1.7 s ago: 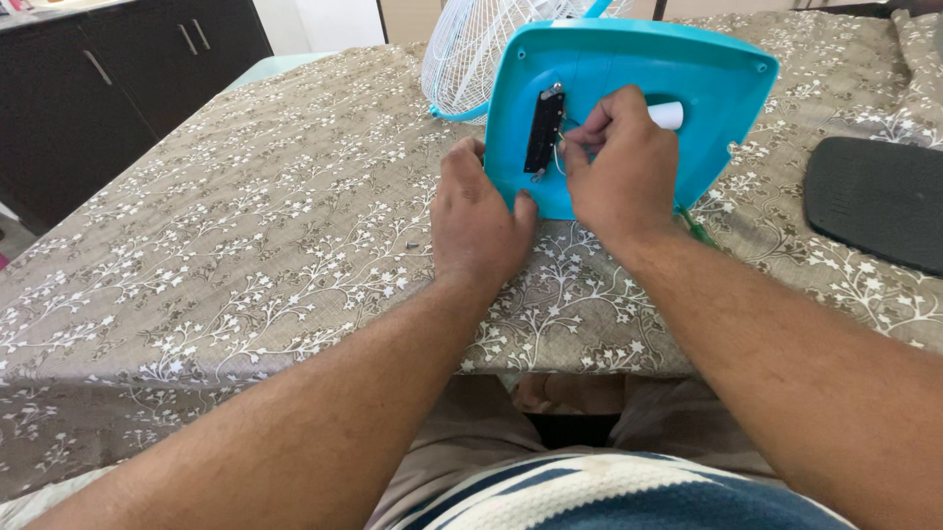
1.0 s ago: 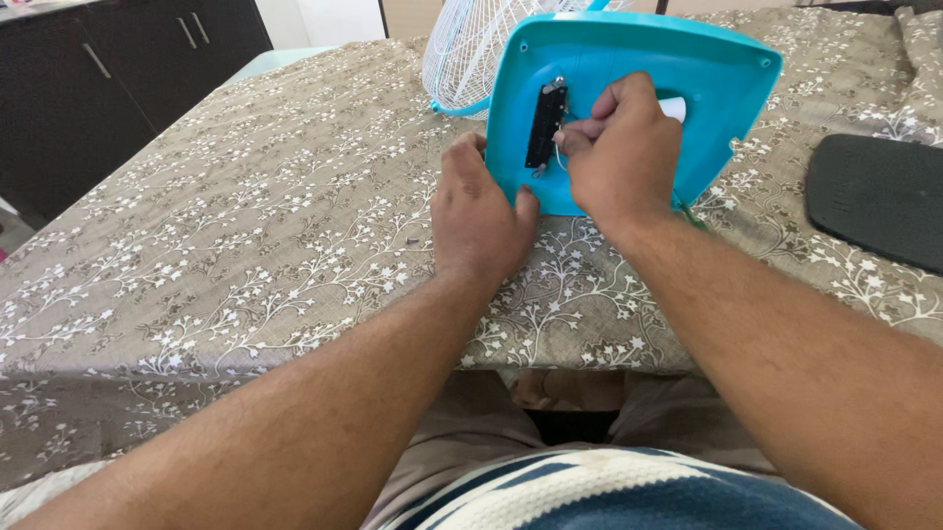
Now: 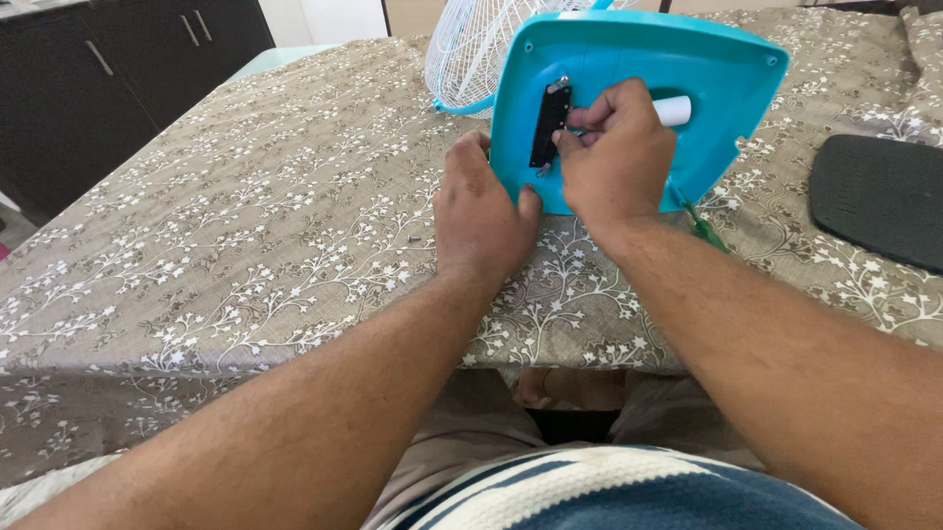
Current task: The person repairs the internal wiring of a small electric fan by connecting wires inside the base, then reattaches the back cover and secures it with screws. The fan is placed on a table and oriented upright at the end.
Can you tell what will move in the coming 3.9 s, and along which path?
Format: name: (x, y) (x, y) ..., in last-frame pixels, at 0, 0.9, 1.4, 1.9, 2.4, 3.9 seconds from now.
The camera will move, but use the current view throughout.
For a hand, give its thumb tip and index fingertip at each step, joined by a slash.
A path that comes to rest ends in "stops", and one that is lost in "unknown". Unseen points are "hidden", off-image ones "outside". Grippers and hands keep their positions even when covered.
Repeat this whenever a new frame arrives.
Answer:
right hand: (559, 130)/(593, 117) (576, 128)/(617, 102) (577, 130)/(622, 106) (574, 144)/(589, 136) (572, 133)/(576, 138) (570, 124)/(560, 133)

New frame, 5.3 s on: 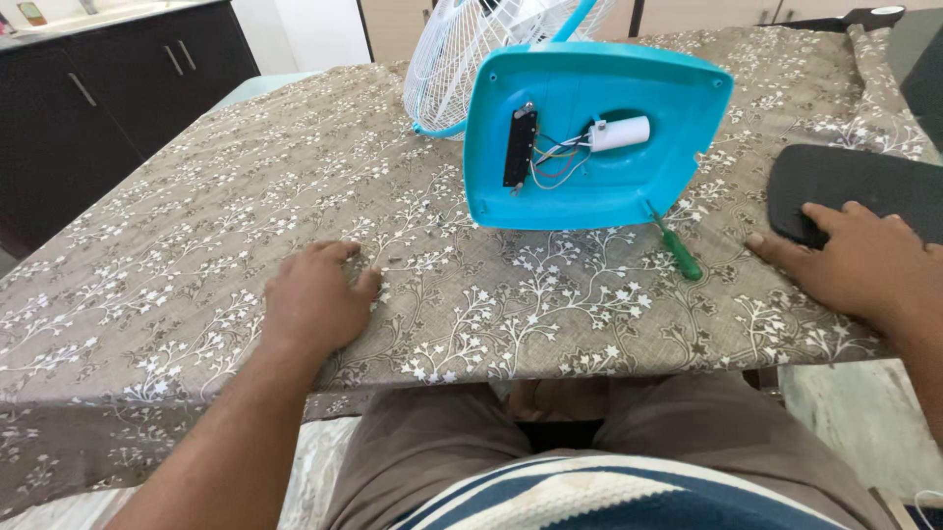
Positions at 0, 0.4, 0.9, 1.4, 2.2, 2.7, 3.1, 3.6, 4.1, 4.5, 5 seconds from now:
black plastic base cover: (866, 188) (866, 188) (866, 188) (866, 188) (866, 188) (866, 188) (865, 204) (875, 215) (881, 209) (837, 202) (723, 183)
green screwdriver: (675, 246) (675, 246) (675, 232) (627, 267) (248, 227) (259, 259) (253, 271) stops
left hand: (375, 271)/(353, 246) (376, 277)/(355, 254) (427, 273)/(419, 267) (472, 303)/(478, 268) (230, 262)/(230, 266) (266, 275)/(231, 255) (457, 274)/(442, 240) (461, 282)/(445, 264) stops
right hand: (755, 250)/(820, 211) (769, 241)/(793, 243) (693, 265)/(715, 263) (670, 279)/(683, 268) (726, 234)/(752, 190) (752, 244)/(782, 230) (834, 238)/(891, 243) (861, 232)/(858, 254) (913, 211)/(895, 221) outside/(918, 172) (810, 161)/(788, 165)

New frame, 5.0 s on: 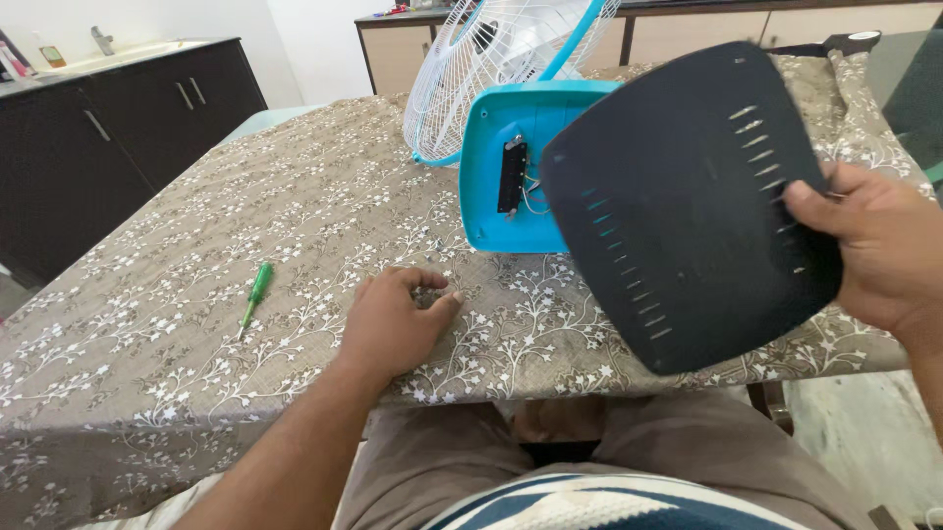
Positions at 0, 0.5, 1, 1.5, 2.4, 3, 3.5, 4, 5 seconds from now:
turquoise table fan with white grille: (538, 124) (538, 124) (538, 124) (538, 124) (529, 96) (545, 89) (546, 85) (541, 85) (557, 80)
black plastic base cover: (693, 209) (582, 320) (611, 175) (592, 173) (578, 179) (583, 179) (588, 173) (588, 170) (599, 165)
left hand: (456, 298)/(438, 286) (471, 264)/(495, 256) (485, 200)/(489, 161) (483, 191)/(461, 161) (491, 209)/(442, 164) (493, 218)/(456, 166) (500, 225)/(451, 155) (486, 195)/(443, 158) (504, 203)/(483, 174)
right hand: (787, 181)/(767, 185) (648, 246)/(638, 241) (688, 188)/(702, 177) (659, 214)/(697, 194) (656, 173)/(655, 191) (664, 179)/(657, 182) (667, 177)/(664, 183) (673, 174)/(663, 169) (694, 145)/(677, 151)

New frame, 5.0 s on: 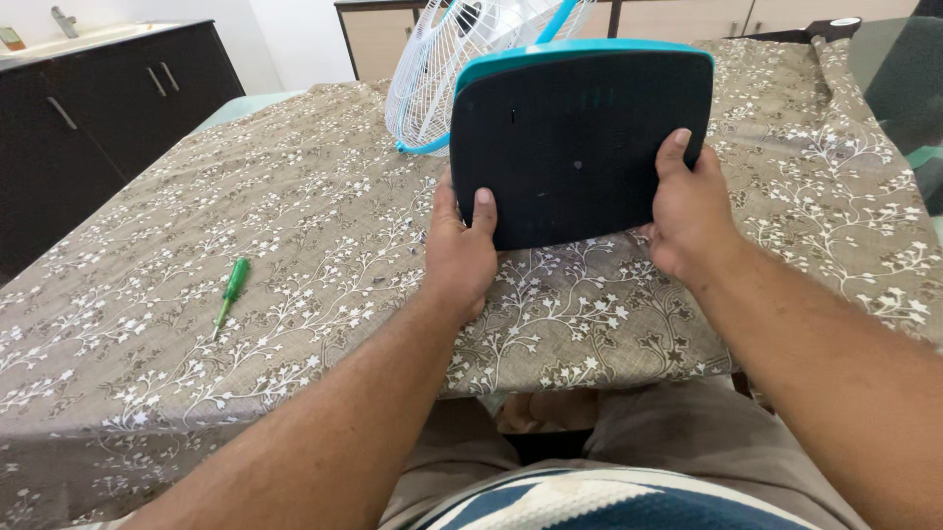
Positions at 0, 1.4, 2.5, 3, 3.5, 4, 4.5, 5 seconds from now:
left hand: (485, 191)/(464, 162) (511, 222)/(464, 176) (499, 210)/(458, 188) (496, 117)/(466, 78) (494, 114)/(474, 91) (502, 168)/(462, 132) (497, 222)/(463, 194) (492, 170)/(452, 148)
right hand: (678, 130)/(661, 137) (617, 185)/(658, 132) (595, 235)/(688, 125) (608, 188)/(656, 163) (714, 89)/(663, 91) (645, 157)/(637, 144) (617, 202)/(628, 170) (699, 114)/(658, 112)

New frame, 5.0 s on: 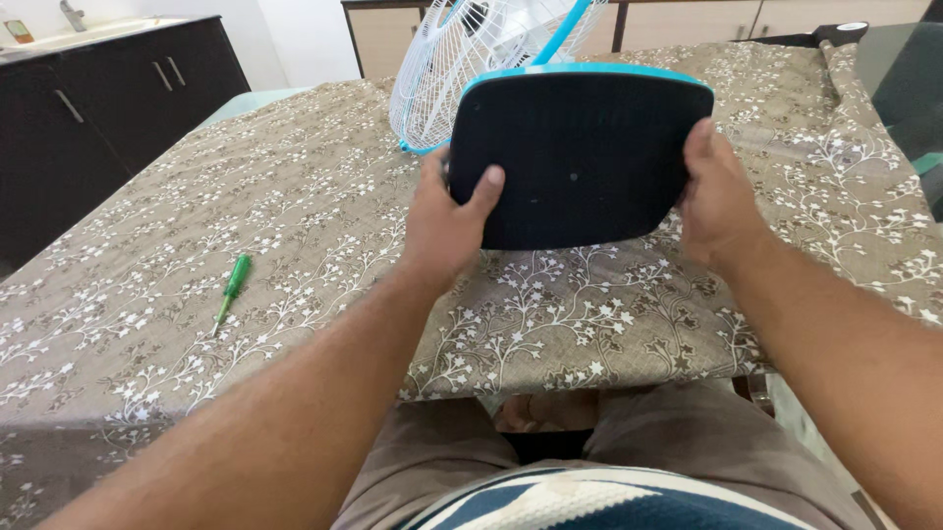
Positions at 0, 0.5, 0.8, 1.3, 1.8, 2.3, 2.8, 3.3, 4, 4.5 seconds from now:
black plastic base cover: (576, 162) (572, 163) (575, 161) (572, 108) (587, 96) (580, 108) (593, 138) (581, 162) stops
left hand: (495, 172)/(456, 150) (489, 92)/(488, 100) (507, 160)/(473, 135) (488, 138)/(473, 145) (512, 161)/(508, 166) (521, 197)/(507, 190) (521, 207)/(498, 203) (529, 80)/(498, 81) (499, 130)/(466, 108) (512, 227)/(472, 191)
right hand: (704, 118)/(662, 116) (692, 87)/(661, 95) (652, 141)/(642, 146) (621, 156)/(603, 175) (576, 166)/(553, 177) (575, 169)/(552, 180) (692, 139)/(658, 162) (755, 49)/(682, 89) (732, 64)/(665, 87) (622, 186)/(631, 153)

